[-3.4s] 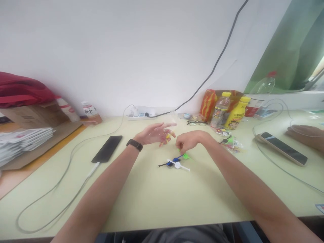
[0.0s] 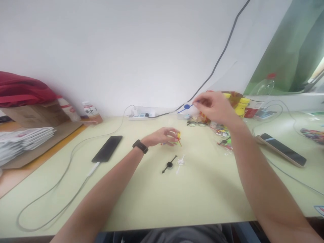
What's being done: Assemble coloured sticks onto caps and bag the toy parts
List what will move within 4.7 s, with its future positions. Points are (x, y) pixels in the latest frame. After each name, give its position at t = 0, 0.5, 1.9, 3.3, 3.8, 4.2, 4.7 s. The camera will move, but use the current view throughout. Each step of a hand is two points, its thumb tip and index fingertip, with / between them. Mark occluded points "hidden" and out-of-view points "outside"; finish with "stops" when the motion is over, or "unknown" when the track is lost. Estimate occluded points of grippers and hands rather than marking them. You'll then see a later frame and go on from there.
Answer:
clear plastic bag of toy parts: (174, 135) (176, 136) (174, 136) (183, 143) (182, 143) (183, 140) (181, 138)
green arrow spinner: hidden hidden hidden (182, 150) (180, 150) (181, 141) (177, 137)
blue arrow spinner: (187, 107) (174, 126) (176, 132) (184, 140) (184, 134) (187, 126) (181, 125)
black arrow spinner: (170, 165) (170, 165) (172, 154) (180, 139) (177, 141) stops
left hand: (179, 141)/(181, 135) (180, 138)/(183, 131) (181, 145)/(181, 141) (187, 147)/(187, 144) (186, 147)/(188, 141) (185, 150)/(187, 141) (185, 145)/(187, 140)
right hand: (195, 104)/(193, 107) (183, 113)/(176, 113) (184, 151)/(181, 153) (182, 137)/(180, 139) (184, 132)/(185, 132) (188, 122)/(190, 122) (186, 120)/(187, 119)

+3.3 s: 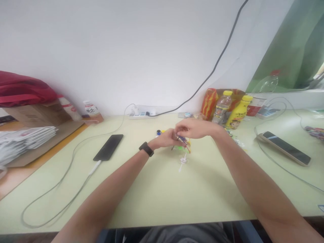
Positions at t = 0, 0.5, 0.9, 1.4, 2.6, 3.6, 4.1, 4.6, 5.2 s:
clear plastic bag of toy parts: (182, 142) (181, 142) (182, 138) (180, 137) (175, 134) (174, 137) stops
green arrow spinner: (181, 148) (180, 149) (180, 140) (176, 135) hidden (175, 143) stops
blue arrow spinner: (183, 139) (184, 133) (186, 125) (180, 124) (172, 132) (170, 141) stops
black arrow spinner: (179, 138) (177, 140) (176, 136) (177, 138) hidden (172, 141) stops
white arrow spinner: (183, 160) (183, 160) (183, 160) (183, 160) (180, 160) (176, 116) hidden hidden hidden
left hand: (186, 146)/(187, 143) (185, 146)/(187, 140) (184, 149)/(187, 140) (185, 144)/(186, 139) (180, 140)/(181, 133) (175, 125)/(180, 126) (173, 125)/(177, 124) (168, 123)/(171, 123) (169, 123)/(170, 124)
right hand: (181, 136)/(179, 138) (183, 131)/(184, 131) (187, 121)/(189, 121) (185, 119)/(186, 118) (186, 169)/(180, 162) (180, 121)/(177, 118) (180, 122)/(175, 123) (181, 127)/(172, 128) (180, 128)/(173, 129)

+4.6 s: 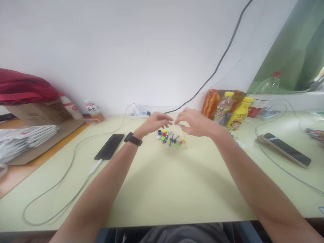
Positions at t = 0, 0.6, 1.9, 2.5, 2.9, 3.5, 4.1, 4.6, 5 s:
clear plastic bag of toy parts: (176, 138) (177, 138) (178, 163) (180, 173) (180, 169) (178, 167) (183, 175) (180, 174) (180, 172)
green arrow spinner: (177, 144) (177, 143) (176, 168) (180, 184) (179, 181) (177, 179) (182, 187) (179, 186) (179, 185)
blue arrow spinner: (171, 140) (171, 140) (169, 166) (171, 172) (170, 169) (169, 167) (173, 174) (170, 174) (169, 172)
black arrow spinner: (175, 141) (174, 141) hidden (177, 168) (176, 167) (175, 165) (178, 172) (176, 171) (175, 169)
left hand: (171, 122)/(174, 122) (172, 123)/(173, 123) (178, 155)/(181, 148) (178, 155)/(177, 152) (172, 149)/(173, 147) (173, 149)/(171, 143) (179, 154)/(179, 149) (176, 152)/(175, 155) (175, 152)/(174, 153)
right hand: (184, 126)/(175, 128) (183, 128)/(176, 129) (185, 151)/(184, 155) (185, 151)/(184, 152) (189, 148)/(184, 145) (187, 150)/(184, 145) (181, 153)/(180, 156) (186, 152)/(189, 157) (185, 152)/(184, 155)

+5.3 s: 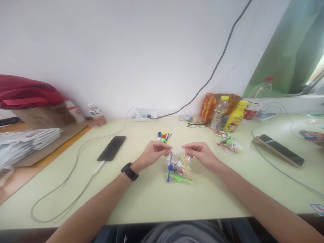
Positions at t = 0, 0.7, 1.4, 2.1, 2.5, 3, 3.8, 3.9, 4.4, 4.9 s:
clear plastic bag of toy parts: (179, 167) (178, 165) (179, 162) (176, 162) (178, 159) (178, 162) (179, 171) (178, 171) (177, 168) (179, 161)
green arrow spinner: (179, 178) (177, 175) (179, 171) (176, 171) (177, 166) (178, 169) (179, 180) (178, 180) (176, 176) (178, 169)
blue arrow spinner: (171, 167) (169, 165) (171, 162) (169, 160) (170, 157) (171, 161) (171, 169) (170, 170) (169, 167) (171, 160)
black arrow spinner: (175, 166) (174, 165) (176, 160) hidden hidden (176, 159) hidden hidden hidden (176, 160)
left hand: (171, 152)/(173, 149) (172, 151)/(172, 146) (172, 149)/(172, 147) (172, 150)/(172, 151) (171, 148)/(170, 148) (174, 152)/(173, 148) (178, 157)/(179, 159) (179, 158)/(179, 161) (175, 155)/(173, 159) (172, 149)/(170, 153)
right hand: (185, 151)/(182, 148) (184, 151)/(181, 147) (186, 148)/(184, 146) (184, 150)/(185, 152) (187, 148)/(185, 149) (185, 152)/(183, 150) (179, 156)/(180, 160) (179, 157)/(180, 160) (182, 155)/(187, 160) (186, 150)/(187, 154)

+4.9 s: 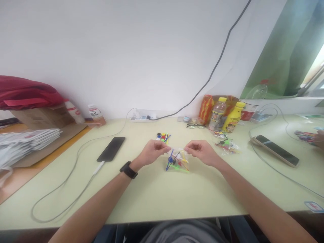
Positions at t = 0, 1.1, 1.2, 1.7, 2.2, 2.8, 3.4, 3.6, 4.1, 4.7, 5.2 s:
clear plastic bag of toy parts: (178, 161) (198, 139) (203, 138) stops
green round cap: (163, 140) (163, 140) (163, 140) (162, 138) (171, 140) (171, 135) (174, 139) (174, 140) (174, 140) (171, 139) (169, 133)
red round cap: (164, 137) (164, 137) (164, 137) (163, 135) hidden hidden hidden (171, 139) hidden hidden (166, 136)
yellow round cap: (164, 134) (164, 134) (164, 134) (164, 132) (173, 135) (173, 136) (173, 137) (172, 137) (172, 137) (170, 137) (169, 136)
red arrow stick: hidden hidden hidden hidden hidden (176, 140) (177, 143) (177, 145) (178, 148) (175, 147) (175, 147)
blue arrow stick: (166, 139) (166, 139) (166, 139) (166, 138) hidden hidden hidden (183, 148) hidden hidden (181, 146)
black arrow stick: (168, 138) (168, 138) (168, 138) (168, 136) hidden hidden hidden hidden hidden (183, 151) (184, 150)
left hand: (171, 149)/(169, 153) (165, 149)/(162, 136) (166, 151)/(163, 136) (168, 144)/(162, 129) (180, 156)/(184, 143) (174, 146)/(178, 137) (175, 147)/(178, 139) (170, 143)/(175, 138) (174, 150)/(177, 142) (172, 147)/(174, 144) (170, 141)/(172, 139)
right hand: (185, 150)/(186, 154) (193, 148)/(189, 146) (193, 148)/(192, 140) (177, 161)/(175, 147) (177, 151)/(175, 138) (177, 150)/(175, 138) (177, 148)/(173, 138) (179, 148)/(174, 139) (182, 147)/(178, 148) (182, 146)/(179, 147) (186, 139)/(185, 142)

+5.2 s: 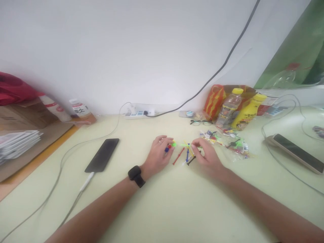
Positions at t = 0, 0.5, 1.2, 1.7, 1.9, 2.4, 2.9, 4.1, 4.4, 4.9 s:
green round cap: (174, 144) (184, 162) (188, 165) (183, 156) (181, 153) (182, 155) (181, 154) (182, 152) (182, 152) (179, 149)
red arrow stick: (178, 157) (179, 153) (179, 145) (179, 145) (179, 145) (179, 145) (179, 145) hidden hidden hidden
blue arrow stick: (187, 155) (184, 153) (184, 145) stops
black arrow stick: (191, 161) (187, 154) (186, 147) stops
green arrow stick: (186, 152) (188, 147) (186, 147) (182, 150) (180, 151) (175, 155) (176, 155) (183, 160) (184, 159) (181, 156)
left hand: (173, 148)/(175, 144) (182, 165)/(182, 165) (185, 169)/(187, 167) (185, 160)/(186, 158) (183, 157)/(181, 154) (186, 161)/(186, 153) (184, 159)/(186, 153) (182, 154)/(181, 151) (182, 154)/(181, 151) (178, 149)/(178, 147)
right hand: (194, 146)/(192, 148) (192, 149)/(188, 148) (191, 149)/(186, 146) (193, 147)/(191, 146) (193, 144)/(189, 145) (188, 156)/(185, 151) (187, 157)/(187, 159) (190, 152)/(185, 145) (193, 151)/(188, 158) (190, 150)/(193, 164)

